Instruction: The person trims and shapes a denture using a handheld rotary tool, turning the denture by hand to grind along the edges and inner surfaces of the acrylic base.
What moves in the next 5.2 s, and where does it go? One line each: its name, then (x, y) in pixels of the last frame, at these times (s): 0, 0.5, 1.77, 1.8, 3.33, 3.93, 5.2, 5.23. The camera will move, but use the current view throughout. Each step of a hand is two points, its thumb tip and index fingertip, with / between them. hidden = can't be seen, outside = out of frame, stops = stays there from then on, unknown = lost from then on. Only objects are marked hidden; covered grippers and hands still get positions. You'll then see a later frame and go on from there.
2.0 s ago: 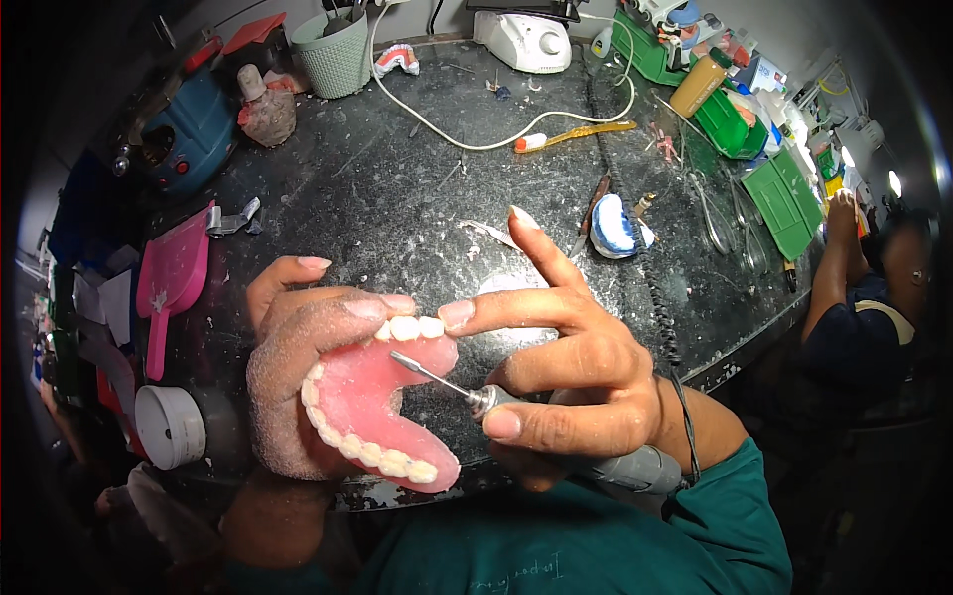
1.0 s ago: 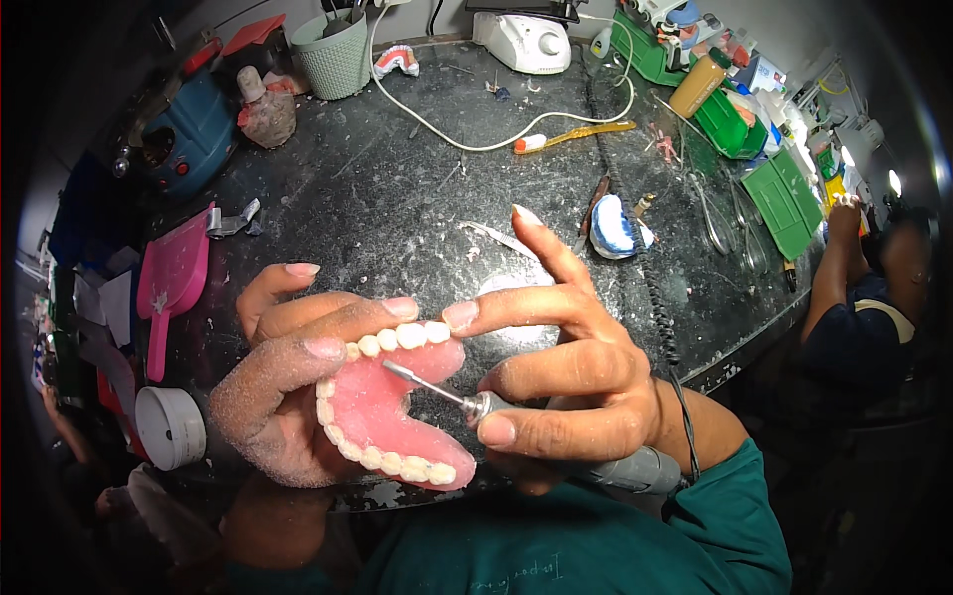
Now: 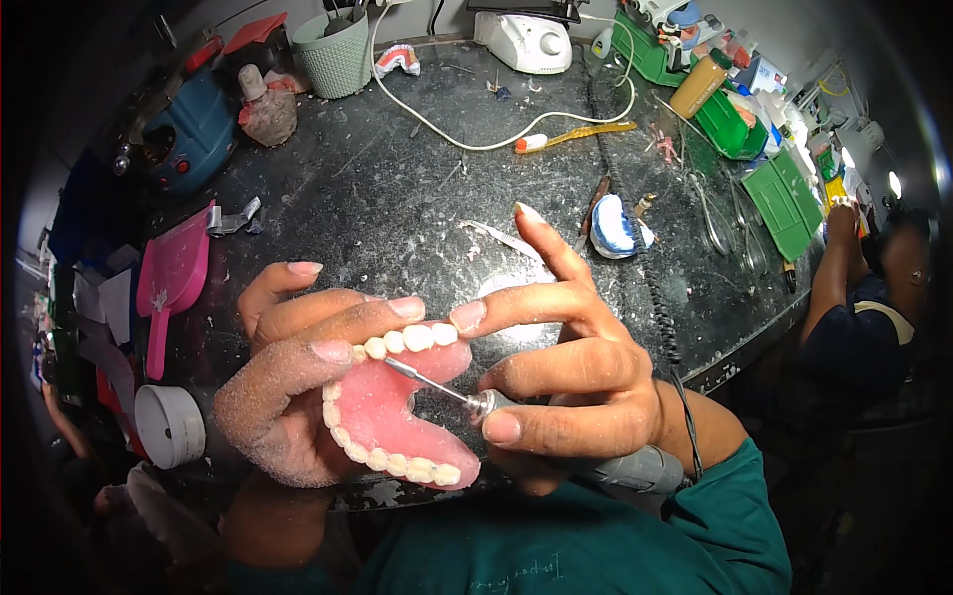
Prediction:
left hand: (468, 443)/(350, 342) (467, 449)/(346, 339) (451, 393)/(342, 352) (453, 392)/(347, 354) unknown
right hand: (493, 472)/(480, 436) (499, 494)/(477, 434) (492, 471)/(499, 442) (491, 465)/(498, 442) (488, 452)/(496, 430) (495, 471)/(492, 437) (470, 461)/(469, 445) (469, 462)/(468, 446)

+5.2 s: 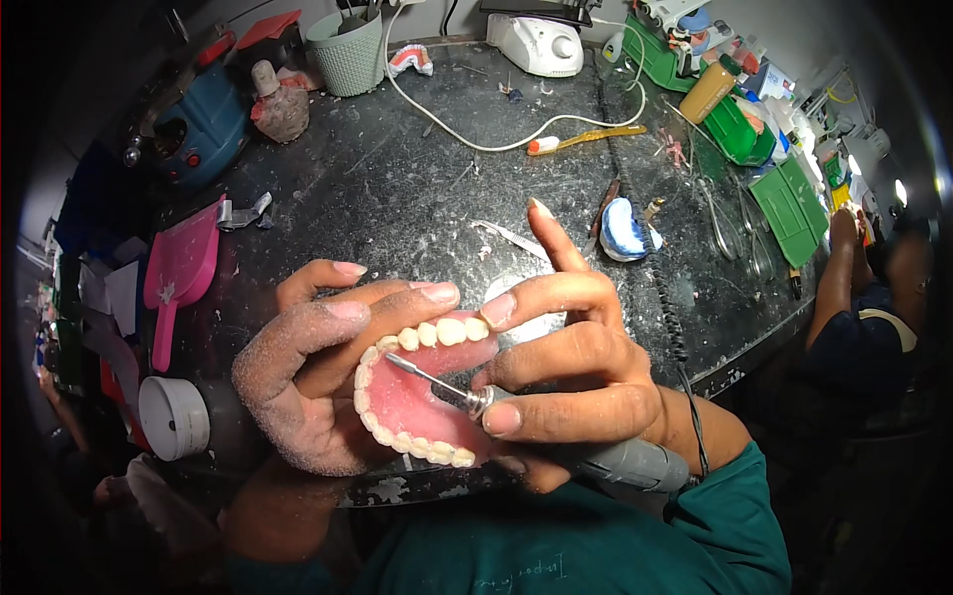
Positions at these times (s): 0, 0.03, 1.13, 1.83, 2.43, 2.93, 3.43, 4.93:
pink denture with white teeth: (399, 393) (400, 394) (405, 363) (455, 294) (422, 259) (426, 269) stops
gray handheld rotary tool: (581, 446) (582, 447) (600, 451) (614, 370) (566, 434) (566, 428) (570, 426) (572, 420)
left hand: (491, 420)/(378, 303) (491, 421)/(379, 303) (469, 442)/(389, 275) (486, 321)/(415, 234) (398, 291)/(403, 235) (411, 294)/(400, 236) (412, 301)/(372, 242) (405, 306)/(400, 231)
right hand: (485, 453)/(486, 436) (484, 454)/(485, 437) (518, 524)/(505, 446) (477, 341)/(536, 285) (473, 407)/(480, 368) (470, 412)/(471, 378) (472, 416)/(473, 381) (473, 408)/(474, 373)

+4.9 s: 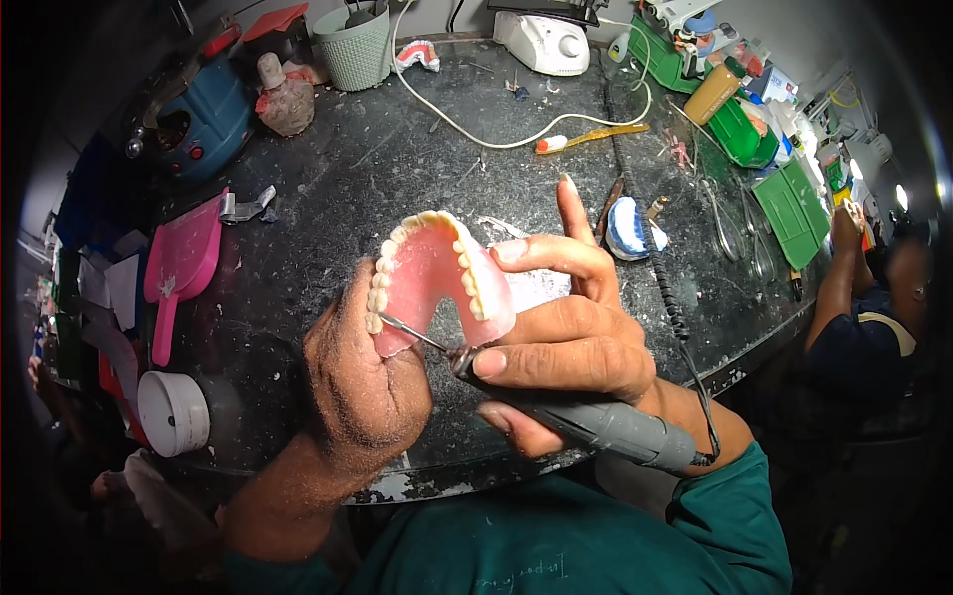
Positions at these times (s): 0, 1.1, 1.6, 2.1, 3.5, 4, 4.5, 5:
pink denture with white teeth: (433, 269) (434, 272) (433, 271) (432, 273) (420, 269) (416, 268) (413, 267) (424, 250)
gray handheld rotary tool: (578, 416) (589, 411) (586, 413) (586, 413) (582, 416) (585, 418) (583, 424) (593, 435)
left hand: (409, 302)/(404, 227) (406, 305)/(395, 233) (411, 303)/(397, 232) (414, 308)/(390, 232) (403, 296)/(407, 230) (404, 298)/(388, 208) (393, 292)/(396, 224) (420, 273)/(378, 296)
right hand: (478, 405)/(480, 369) (490, 408)/(493, 366) (484, 410)/(488, 365) (484, 407)/(489, 363) (489, 416)/(483, 380) (492, 418)/(483, 382) (487, 420)/(479, 388) (504, 440)/(524, 406)

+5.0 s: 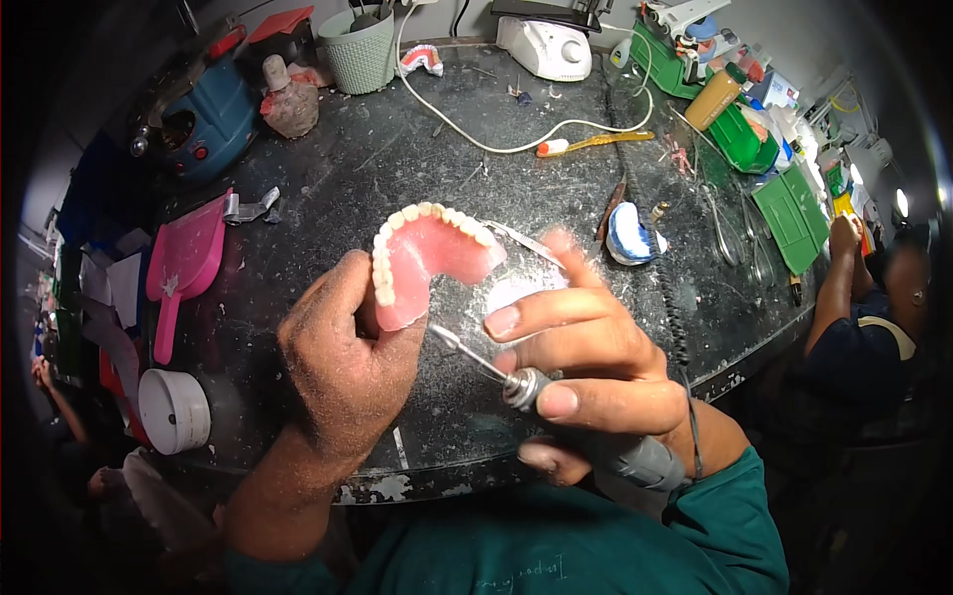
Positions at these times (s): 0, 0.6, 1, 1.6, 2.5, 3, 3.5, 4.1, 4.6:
pink denture with white teeth: (424, 253) (477, 266) (416, 232) (407, 234) (409, 242) (433, 260) (451, 220) (452, 221) (445, 202)
gray handheld rotary tool: (591, 436) (611, 381) (613, 397) (605, 424) (599, 442) (629, 326) (591, 249) (589, 233) (604, 248)
left hand: (420, 276)/(379, 298) (466, 308)/(421, 295) (419, 272)/(405, 242) (403, 284)/(402, 252) (404, 279)/(399, 259) (416, 278)/(411, 253) (403, 228)/(427, 239) (416, 244)/(425, 243) (407, 225)/(406, 199)
right hand: (504, 440)/(523, 406) (496, 361)/(496, 306) (493, 376)/(507, 326) (510, 423)/(503, 368) (489, 420)/(500, 390) (498, 283)/(529, 204) (501, 225)/(503, 193) (505, 210)/(498, 181) (510, 220)/(515, 163)

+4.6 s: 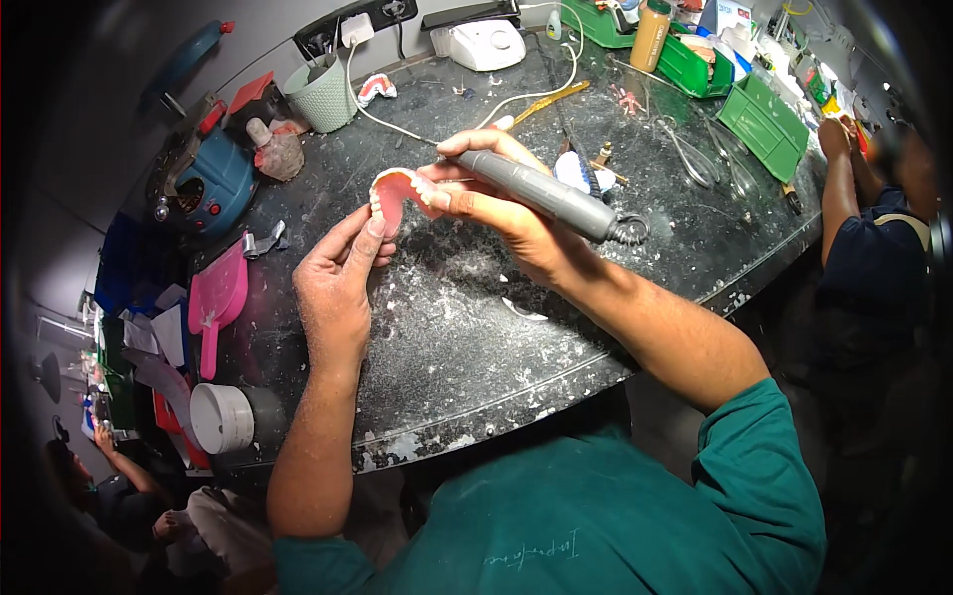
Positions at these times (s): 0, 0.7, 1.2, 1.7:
gray handheld rotary tool: (536, 192) (532, 200) (536, 207) (518, 279)
left hand: (377, 218)/(377, 200) (368, 218)/(368, 205) (367, 223)/(392, 230) (339, 219)/(370, 237)
right hand: (443, 190)/(443, 147) (448, 184)/(442, 153) (444, 192)/(444, 157) (440, 251)/(428, 216)

